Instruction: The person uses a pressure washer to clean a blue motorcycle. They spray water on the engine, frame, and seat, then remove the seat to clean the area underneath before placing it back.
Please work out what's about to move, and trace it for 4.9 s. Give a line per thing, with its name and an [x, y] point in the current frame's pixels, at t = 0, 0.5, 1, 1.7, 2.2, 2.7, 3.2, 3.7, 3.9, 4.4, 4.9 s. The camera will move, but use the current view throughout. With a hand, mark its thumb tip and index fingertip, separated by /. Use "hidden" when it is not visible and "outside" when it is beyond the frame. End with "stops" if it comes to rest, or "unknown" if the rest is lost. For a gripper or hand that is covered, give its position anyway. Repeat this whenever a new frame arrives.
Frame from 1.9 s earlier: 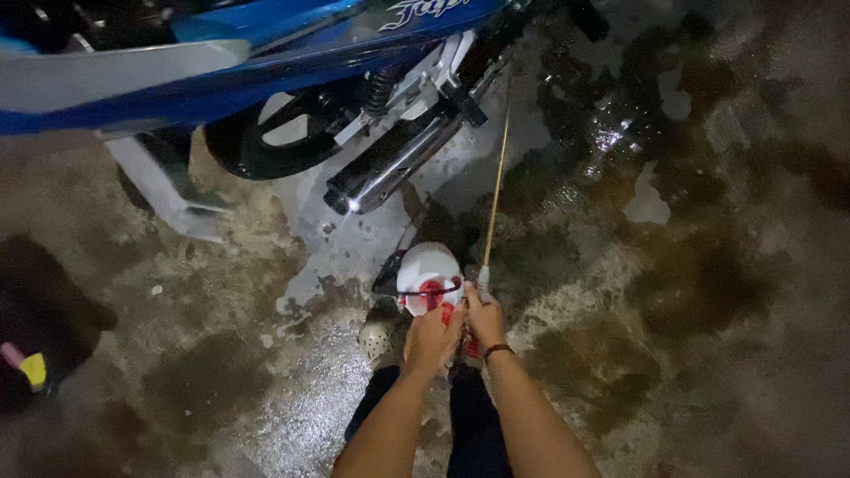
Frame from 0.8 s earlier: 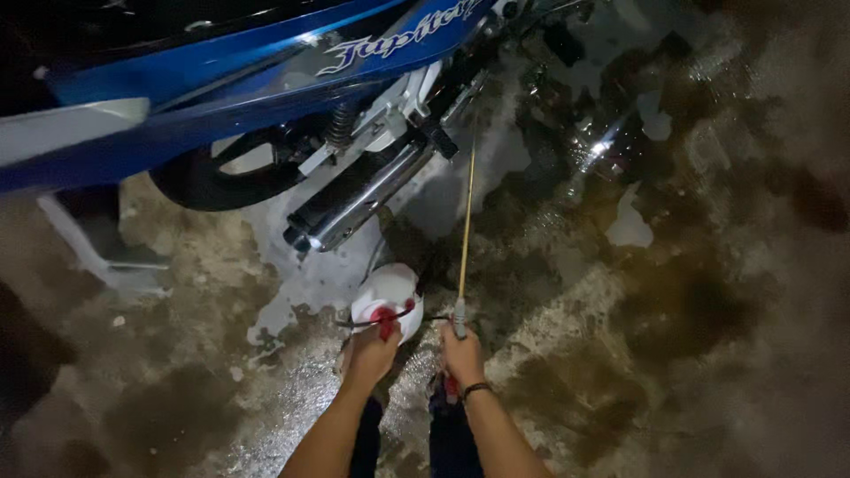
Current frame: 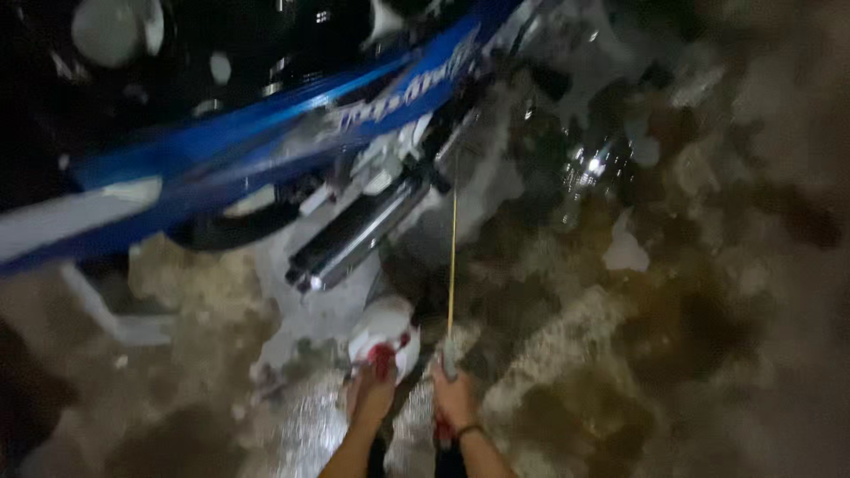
white pump sprayer bottle with red handle: [384, 340] [388, 318] [391, 343] [445, 352] [441, 288] [578, 228] hidden [698, 234] [575, 250] [482, 261] [455, 261]
brass spray wand with red grip: [450, 319] [453, 274] [451, 155] [536, 28] outside outside outside outside outside [546, 12] [506, 22]
left hand: [388, 359]/[375, 365] [396, 327]/[392, 334] [381, 267]/[390, 289] [543, 197]/[488, 234] [543, 104]/[509, 145] outside unknown
right hand: [433, 364]/[435, 381] [435, 321]/[445, 318] [428, 222]/[437, 238] [499, 95]/[490, 131] [523, 51]/[527, 90] outside outside outside outside/[584, 0] [511, 63]/[510, 99] [482, 76]/[487, 111]

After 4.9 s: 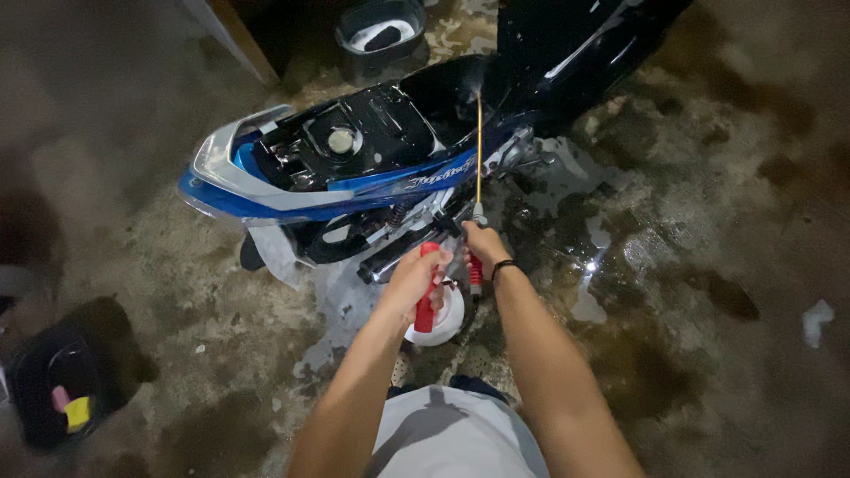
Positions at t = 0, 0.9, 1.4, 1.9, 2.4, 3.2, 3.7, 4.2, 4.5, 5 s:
white pump sprayer bottle with red handle: [433, 308] [420, 304] [423, 310] [421, 362] [428, 394] [480, 418] [474, 409] [477, 415] [481, 416] [473, 411]
brass spray wand with red grip: [478, 199] [453, 198] [452, 228] [449, 288] [469, 304] [497, 309] [518, 295] [518, 297] [522, 302] [516, 294]
left hand: [447, 255]/[437, 264] [432, 260]/[423, 267] [434, 270]/[426, 277] [433, 316]/[429, 323] [445, 348]/[437, 356] [492, 374]/[484, 381] [490, 366]/[483, 370] [488, 369]/[479, 375] [488, 368]/[482, 377] [480, 367]/[472, 377]
right hand: [464, 222]/[465, 239] [443, 226]/[445, 242] [447, 259]/[450, 280] [439, 322]/[440, 338] [459, 340]/[458, 359] [486, 346]/[487, 366] [503, 329]/[506, 347] stops

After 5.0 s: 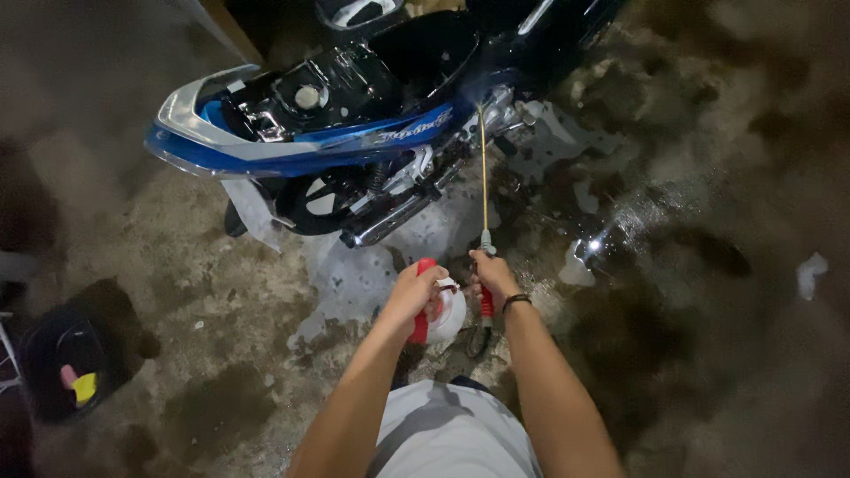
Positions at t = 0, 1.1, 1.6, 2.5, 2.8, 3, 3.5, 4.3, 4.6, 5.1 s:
white pump sprayer bottle with red handle: [437, 311] [327, 327] [329, 339] [343, 340] [332, 341] [325, 340] [321, 339] [317, 336] [322, 334] [327, 334]
brass spray wand with red grip: [485, 218] [378, 228] [380, 225] [377, 217] [363, 221] [355, 226] [337, 227] [329, 219] [351, 221] [359, 218]
left hand: [443, 271]/[435, 281] [344, 286]/[339, 288] [337, 293]/[332, 298] [352, 294]/[349, 300] [341, 295]/[338, 300] [335, 294]/[332, 300] [330, 295]/[330, 299] [327, 292]/[332, 296] [333, 290]/[332, 295] [337, 291]/[333, 295]
right hand: [472, 252]/[476, 269] [377, 268]/[385, 285] [373, 263]/[380, 281] [375, 255]/[378, 273] [362, 261]/[367, 279] [356, 263]/[359, 283] [340, 267]/[344, 284] [333, 259]/[338, 277] [352, 258]/[356, 276] [358, 255]/[362, 273]

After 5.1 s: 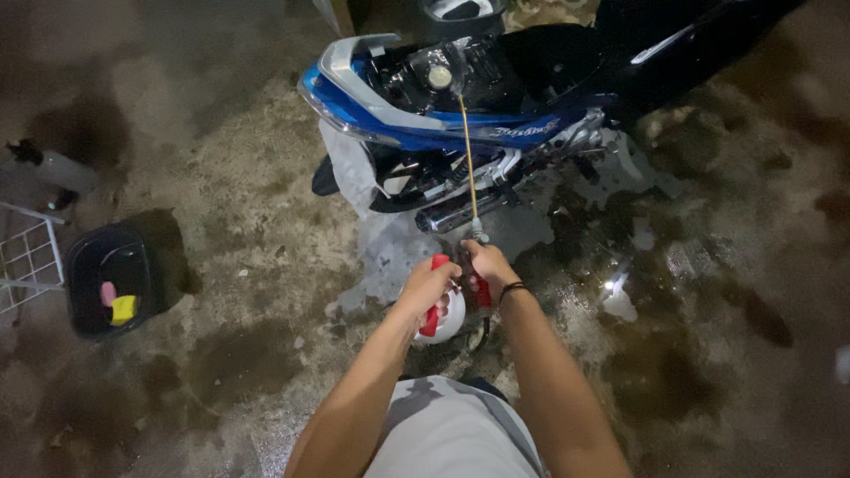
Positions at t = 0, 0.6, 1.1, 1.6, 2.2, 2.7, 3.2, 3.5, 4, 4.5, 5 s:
white pump sprayer bottle with red handle: [438, 309] [439, 308] [435, 306] [435, 305] [440, 308] [435, 309] [433, 303] [437, 299] [467, 281] [537, 231] [578, 184]
brass spray wand with red grip: [474, 207] [466, 198] [457, 201] [469, 193] [469, 204] [455, 200] [459, 205] [474, 202] [513, 200] [536, 156] [540, 115]
left hand: [457, 270]/[451, 274] [456, 270]/[454, 275] [453, 266]/[452, 272] [456, 265]/[459, 273] [457, 268]/[454, 272] [453, 269]/[453, 273] [448, 257]/[445, 261] [450, 248]/[444, 253] [490, 226]/[489, 224] [520, 182]/[517, 188] [555, 133]/[552, 142]
right hand: [464, 242]/[464, 260] [459, 237]/[462, 257] [452, 239]/[453, 259] [462, 232]/[463, 252] [460, 242]/[461, 261] [448, 238]/[448, 256] [458, 244]/[462, 262] [475, 237]/[487, 255] [518, 232]/[531, 248] [554, 186]/[578, 193] [562, 140]/[584, 149]

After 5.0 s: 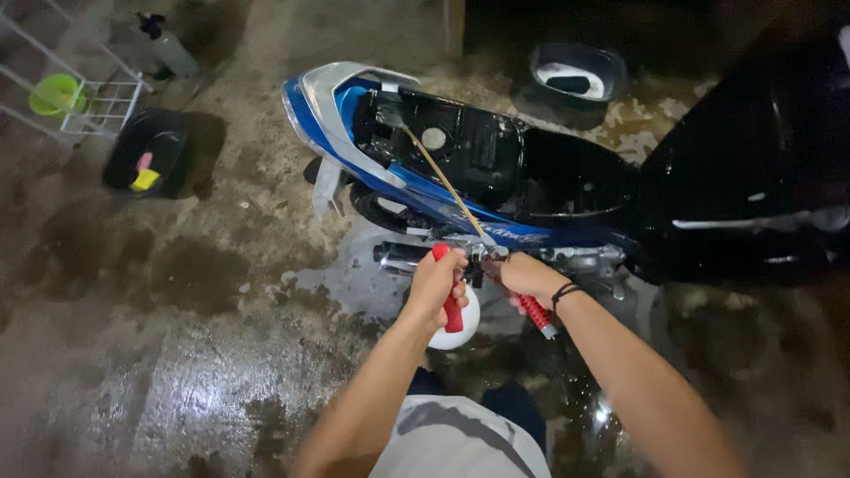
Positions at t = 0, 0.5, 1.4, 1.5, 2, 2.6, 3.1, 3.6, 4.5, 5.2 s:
white pump sprayer bottle with red handle: [452, 311] [521, 324] [588, 358] [584, 358] [570, 358] [578, 368] [567, 357] [548, 349] [530, 355] [527, 332]
brass spray wand with red grip: [481, 232] [512, 235] [572, 267] [564, 266] [556, 259] [555, 244] [564, 239] [568, 243] [545, 240] [544, 255]
left hand: [463, 255]/[459, 261] [524, 267]/[522, 278] [570, 292]/[567, 303] [569, 291]/[566, 303] [555, 296]/[551, 305] [559, 305]/[553, 314] [555, 296]/[549, 308] [538, 293]/[535, 300] [523, 296]/[518, 308] [525, 279]/[520, 288]
right hand: [484, 266]/[499, 288] [528, 270]/[533, 281] [589, 294]/[610, 309] [584, 294]/[604, 309] [568, 289]/[586, 302] [564, 275]/[579, 289] [572, 270]/[589, 282] [569, 270]/[586, 284] [547, 268]/[563, 283] [551, 284]/[562, 300]

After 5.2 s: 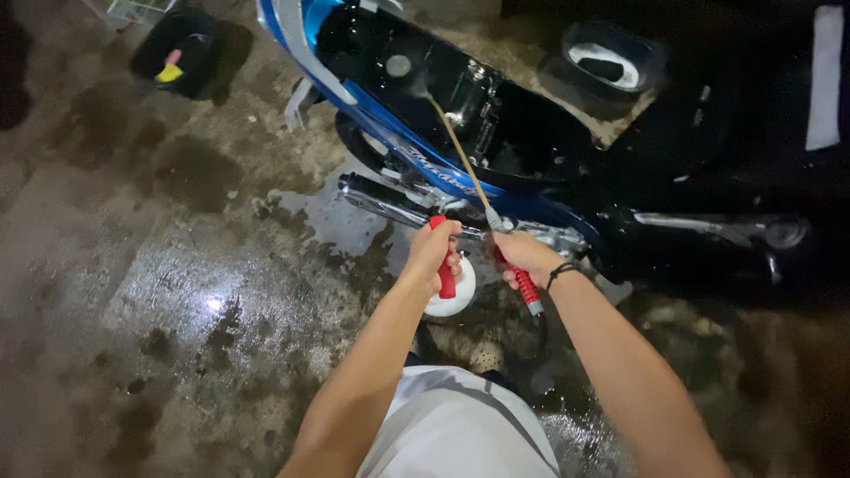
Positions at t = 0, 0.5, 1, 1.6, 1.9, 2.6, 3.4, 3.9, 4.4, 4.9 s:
white pump sprayer bottle with red handle: [448, 279] [479, 291] [529, 309] [544, 350] [539, 381] [555, 408] [592, 377] [556, 393] [551, 410] [538, 419]
brass spray wand with red grip: [486, 206] [541, 242] [573, 264] [607, 288] [625, 303] [625, 287] [581, 266] [576, 303] [560, 317] [521, 336]
left hand: [458, 225]/[450, 233] [496, 241]/[491, 245] [532, 264]/[525, 271] [544, 303]/[539, 307] [557, 330]/[548, 338] [562, 354]/[552, 362] [576, 349]/[571, 360] [557, 353]/[551, 364] [543, 374]/[543, 386] [515, 399]/[523, 404]
right hand: [488, 237]/[495, 255] [541, 272]/[550, 292] [578, 296]/[594, 317] [611, 320]/[627, 341] [619, 341]/[636, 362] [619, 321]/[630, 341] [584, 303]/[593, 319] [584, 346]/[593, 363] [565, 357]/[574, 371] [534, 378]/[539, 392]

